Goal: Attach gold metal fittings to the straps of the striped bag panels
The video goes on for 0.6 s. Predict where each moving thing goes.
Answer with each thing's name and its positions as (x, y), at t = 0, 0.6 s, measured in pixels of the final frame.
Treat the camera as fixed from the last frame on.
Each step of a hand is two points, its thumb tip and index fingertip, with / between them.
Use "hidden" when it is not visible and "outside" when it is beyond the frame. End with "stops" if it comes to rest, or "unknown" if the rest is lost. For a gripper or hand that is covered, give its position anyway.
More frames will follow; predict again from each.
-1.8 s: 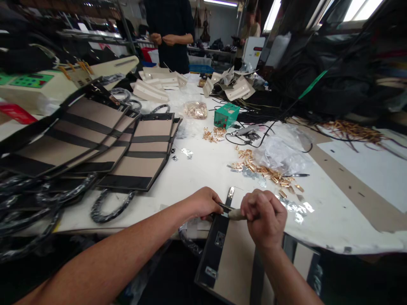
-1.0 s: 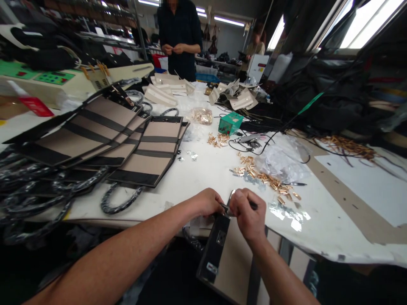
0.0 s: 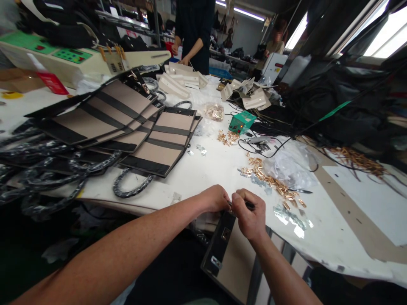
awl tool with wrapped handle: (242, 203) (260, 207)
right hand: (233, 192)/(239, 210) (251, 195)/(254, 214)

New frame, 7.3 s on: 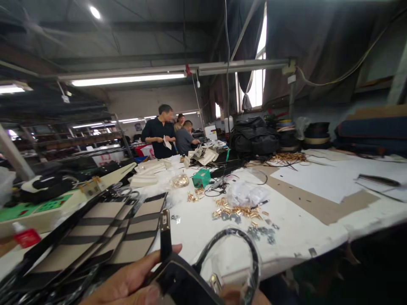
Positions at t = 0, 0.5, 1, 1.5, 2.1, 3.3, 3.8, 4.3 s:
striped bag panel with handle: hidden outside outside outside outside hidden hidden (174, 290)
awl tool with wrapped handle: hidden hidden hidden hidden (263, 281) hidden (250, 237) (255, 233)

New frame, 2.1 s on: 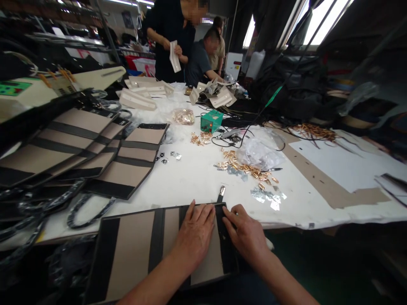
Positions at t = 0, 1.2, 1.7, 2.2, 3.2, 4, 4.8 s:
striped bag panel with handle: (167, 250) hidden hidden (168, 220) (163, 249) (164, 244) (164, 250)
awl tool with wrapped handle: (266, 242) hidden (252, 196) (267, 198) (245, 244) (267, 241) hidden
small rectangular silver backing plate: hidden hidden hidden (240, 173) (218, 210) stops
right hand: (227, 218)/(222, 208) (238, 186)/(236, 183) (243, 176)/(239, 175) (245, 175)/(241, 177) (223, 210)/(221, 209) (235, 203)/(232, 200) (258, 192)/(257, 193)

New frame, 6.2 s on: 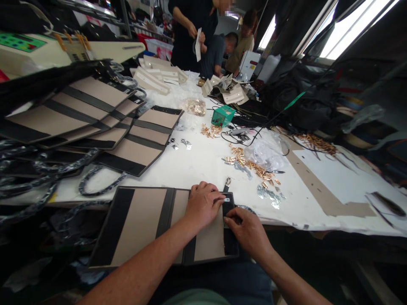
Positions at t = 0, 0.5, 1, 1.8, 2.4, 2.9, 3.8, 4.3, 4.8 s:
striped bag panel with handle: (170, 225) (171, 227) (172, 225) (171, 225) (172, 226) (174, 224) (179, 232) (180, 234) (176, 232)
awl tool with wrapped handle: hidden hidden hidden hidden (253, 201) (242, 188) (243, 189) (240, 191) (236, 190)
left hand: (223, 200)/(226, 199) (224, 200)/(226, 199) (224, 200)/(226, 199) (224, 200)/(226, 199) (223, 199)/(226, 198) (223, 199)/(227, 197) (222, 200)/(212, 200) stops
right hand: (228, 218)/(227, 221) (228, 218)/(226, 219) (228, 225)/(226, 217) (231, 223)/(226, 216) (263, 177)/(258, 175) (251, 166)/(247, 170) (240, 175)/(237, 190) (241, 178)/(243, 193) (232, 181)/(235, 195)

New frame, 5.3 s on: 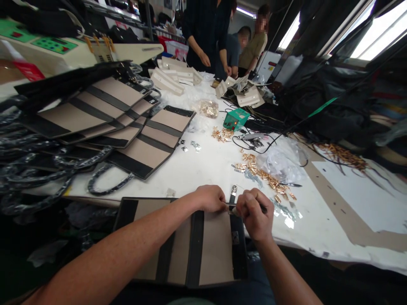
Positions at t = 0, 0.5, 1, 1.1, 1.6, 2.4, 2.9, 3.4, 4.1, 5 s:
striped bag panel with handle: (179, 241) (181, 236) (180, 240) (181, 241) (181, 239) (170, 234) (166, 233) (162, 232) (163, 232) (162, 230)
awl tool with wrapped handle: (248, 206) (249, 203) (259, 211) (273, 229) outside (230, 294) (223, 292) (221, 290) (223, 291) (239, 224)
small rectangular silver backing plate: (234, 210) (234, 210) (234, 210) (234, 210) (233, 210) (223, 204) (222, 206) (219, 205) (220, 205) (223, 208)
square silver backing plate: (235, 237) (235, 237) (235, 237) (235, 237) (236, 237) (223, 230) (221, 230) (218, 229) stops
left hand: (227, 208)/(219, 210) (227, 208)/(220, 210) (227, 207)/(220, 210) (227, 208)/(220, 210) (229, 209)/(222, 209) (220, 204)/(213, 205) (217, 232)/(220, 221) (206, 291)/(222, 235) (196, 267)/(221, 238) (197, 274)/(221, 236)
right hand: (249, 193)/(251, 210) (258, 194)/(258, 211) (260, 199)/(261, 215) (272, 211)/(272, 229) (248, 266)/(247, 279) (232, 251)/(226, 250) (229, 248)/(225, 250) (227, 247)/(223, 246) (228, 248)/(223, 251) (263, 201)/(258, 215)

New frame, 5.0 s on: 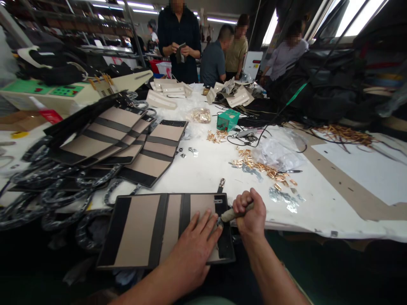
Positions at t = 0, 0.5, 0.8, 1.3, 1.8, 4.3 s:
striped bag panel with handle: (170, 229) (169, 229) (168, 229) (167, 230) (165, 232) (271, 279)
awl tool with wrapped handle: (234, 213) (227, 210) (222, 208) (213, 204) (215, 219) (228, 217)

